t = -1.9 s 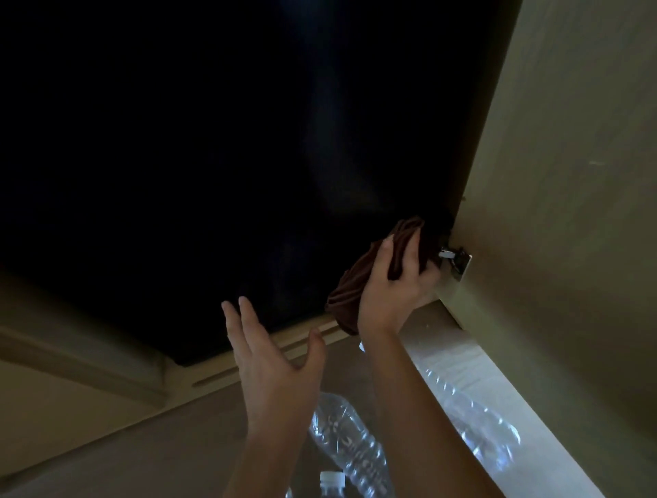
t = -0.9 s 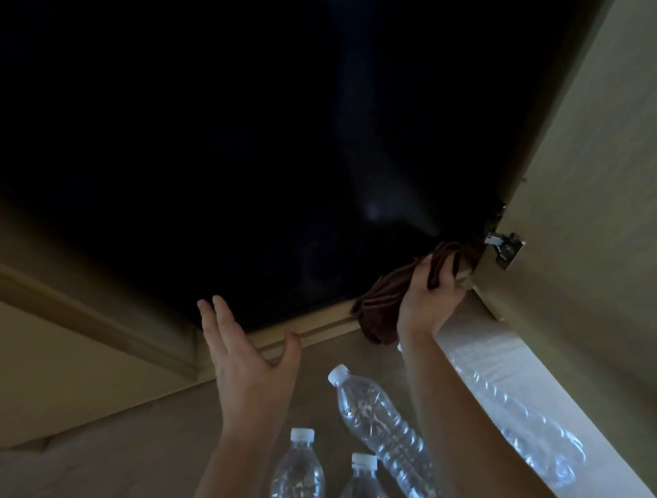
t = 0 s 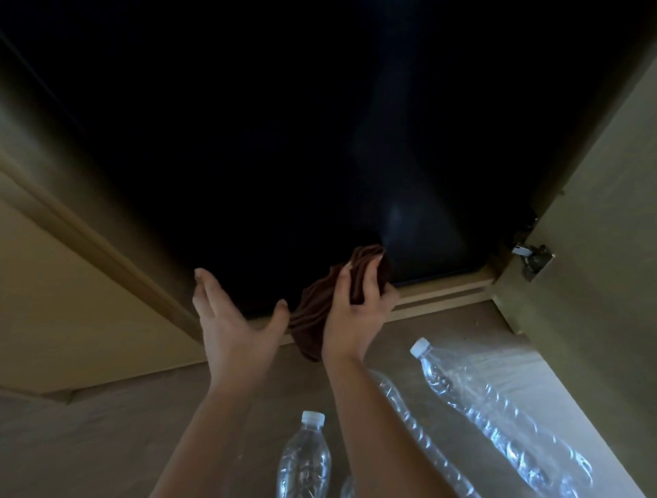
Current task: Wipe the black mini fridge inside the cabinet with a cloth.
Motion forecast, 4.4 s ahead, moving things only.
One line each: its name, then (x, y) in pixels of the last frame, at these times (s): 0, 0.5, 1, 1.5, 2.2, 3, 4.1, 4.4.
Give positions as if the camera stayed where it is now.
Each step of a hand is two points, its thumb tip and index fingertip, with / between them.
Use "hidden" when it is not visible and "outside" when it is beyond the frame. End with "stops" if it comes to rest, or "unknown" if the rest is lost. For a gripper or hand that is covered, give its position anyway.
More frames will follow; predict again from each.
brown cloth: (331, 296) (381, 292) (429, 299) (431, 301) (391, 309) (395, 283) (278, 340) (247, 356)
left hand: (285, 299)/(200, 261) (282, 300)/(200, 262) (280, 303)/(199, 263) (277, 303)/(200, 261) (276, 309)/(201, 263) (273, 311)/(201, 263) (211, 366)/(147, 315) (197, 369)/(149, 320)
right hand: (342, 272)/(369, 254) (404, 261)/(431, 255) (455, 269)/(471, 263) (455, 274)/(474, 265) (411, 273)/(428, 267) (418, 248)/(442, 240) unknown

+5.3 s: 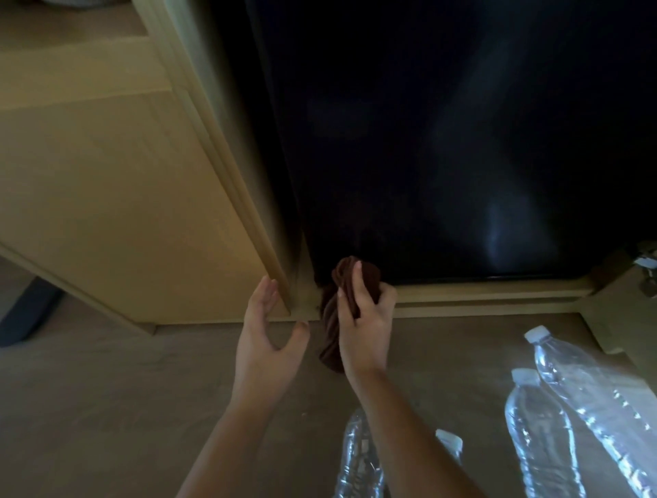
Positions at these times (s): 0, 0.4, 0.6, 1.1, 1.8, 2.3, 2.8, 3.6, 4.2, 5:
brown cloth: (344, 303) (453, 274) (411, 284) (303, 295) (326, 318) (497, 299) (528, 178) (411, 28) outside outside
left hand: (301, 322)/(269, 274) (343, 302)/(308, 248) (316, 311)/(280, 257) (272, 334)/(236, 285) (300, 321)/(268, 269) (362, 259)/(296, 215) (340, 198)/(269, 138) (298, 99)/outside outside unknown
right hand: (341, 291)/(356, 260) (465, 254)/(502, 234) (419, 264)/(448, 244) (298, 286)/(304, 255) (324, 295)/(329, 271) (516, 268)/(532, 258) (576, 119)/(633, 80) outside outside outside

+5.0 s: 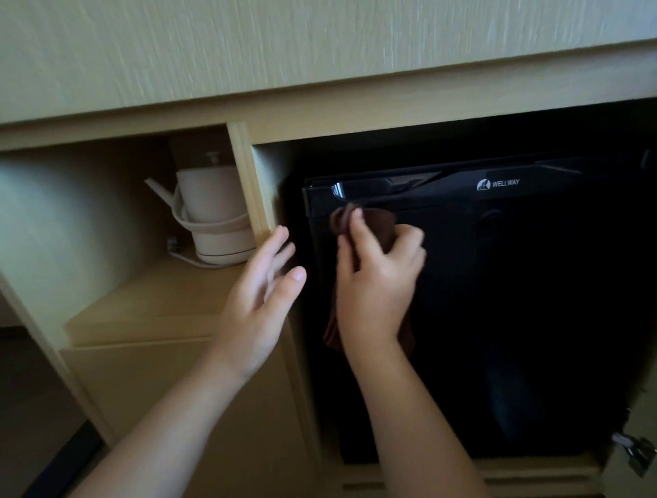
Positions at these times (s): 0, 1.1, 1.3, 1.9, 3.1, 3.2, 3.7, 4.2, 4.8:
brown cloth: (359, 262) (521, 291) (458, 272) (468, 270) (584, 261) (573, 258) (563, 389) (555, 425) (464, 320)
left hand: (303, 271)/(289, 220) (388, 258)/(311, 216) (395, 261)/(310, 214) (382, 267)/(313, 212) (384, 271)/(315, 217) (384, 272)/(315, 217) (389, 351)/(327, 286) (389, 385)/(333, 326) (382, 380)/(333, 324)
right hand: (343, 234)/(348, 210) (555, 234)/(578, 220) (459, 231)/(474, 203) (467, 227)/(481, 198) (635, 199)/(650, 187) (631, 192)/(654, 178) (615, 344)/(620, 341) (611, 386)/(618, 384) (436, 303)/(444, 282)

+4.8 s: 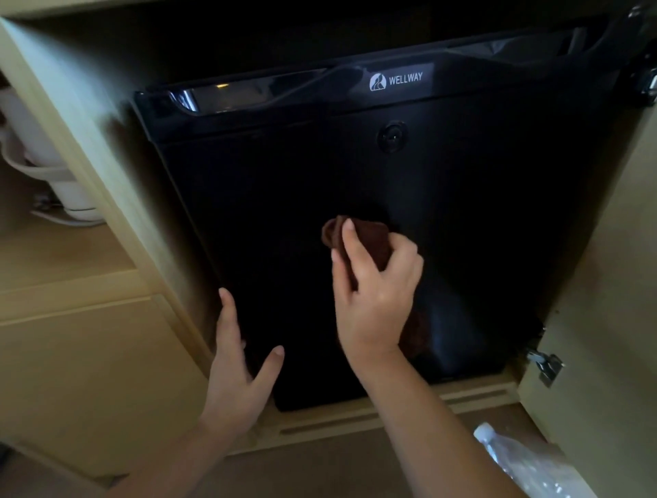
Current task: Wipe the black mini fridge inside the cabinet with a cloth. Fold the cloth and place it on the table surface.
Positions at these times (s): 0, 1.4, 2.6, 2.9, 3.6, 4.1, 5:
brown cloth: (370, 262) (449, 377) (340, 349) (288, 351) (386, 419) (450, 406) hidden
left hand: (284, 337)/(220, 282) (302, 376)/(239, 332) (257, 361)/(226, 317) (235, 355)/(211, 306) (353, 405)/(340, 352) (413, 366)/(402, 331) unknown
right hand: (339, 245)/(348, 221) (488, 340)/(502, 333) (389, 315)/(407, 312) (310, 315)/(337, 304) (394, 353)/(404, 333) (458, 335)/(468, 319) unknown

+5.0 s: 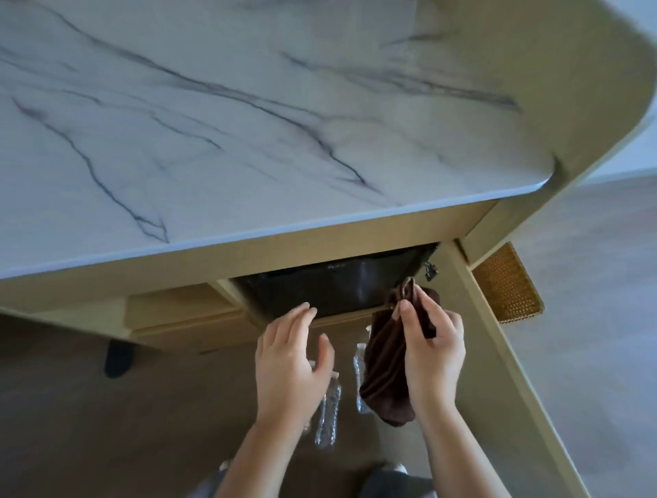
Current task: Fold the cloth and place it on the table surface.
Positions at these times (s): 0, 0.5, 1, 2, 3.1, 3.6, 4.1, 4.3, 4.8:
brown cloth: (390, 357) (394, 385) (201, 391) (121, 116) (73, 104) (100, 110) (120, 68) (124, 54) (126, 31)
left hand: (322, 336)/(317, 314) (208, 408)/(211, 354) outside outside outside (2, 73)/(10, 65) (42, 23)/(40, 13) (57, 16)/outside (72, 4)/outside
right hand: (406, 302)/(417, 283) (395, 306)/(408, 261) (18, 314)/(49, 263) outside outside/(24, 40) (68, 90)/(64, 65) (105, 53)/(93, 21) (109, 38)/(98, 5) (111, 19)/outside

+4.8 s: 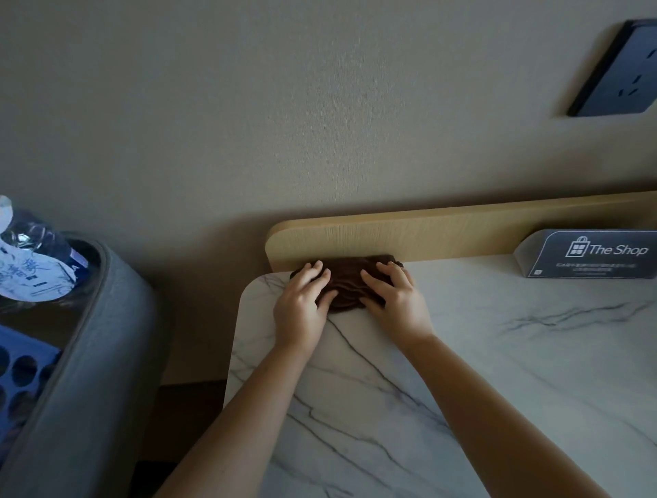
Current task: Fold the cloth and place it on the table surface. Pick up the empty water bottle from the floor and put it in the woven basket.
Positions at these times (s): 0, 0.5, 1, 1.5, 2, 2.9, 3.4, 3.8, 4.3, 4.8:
brown cloth: (347, 280) (348, 280) (358, 272) (358, 272) (358, 272) (358, 272) (358, 272) (358, 272) hidden hidden
left hand: (332, 296)/(327, 274) (319, 324)/(316, 292) outside/(331, 488) outside outside unknown
right hand: (364, 304)/(364, 277) (373, 320)/(377, 288) outside/(418, 468) outside outside unknown

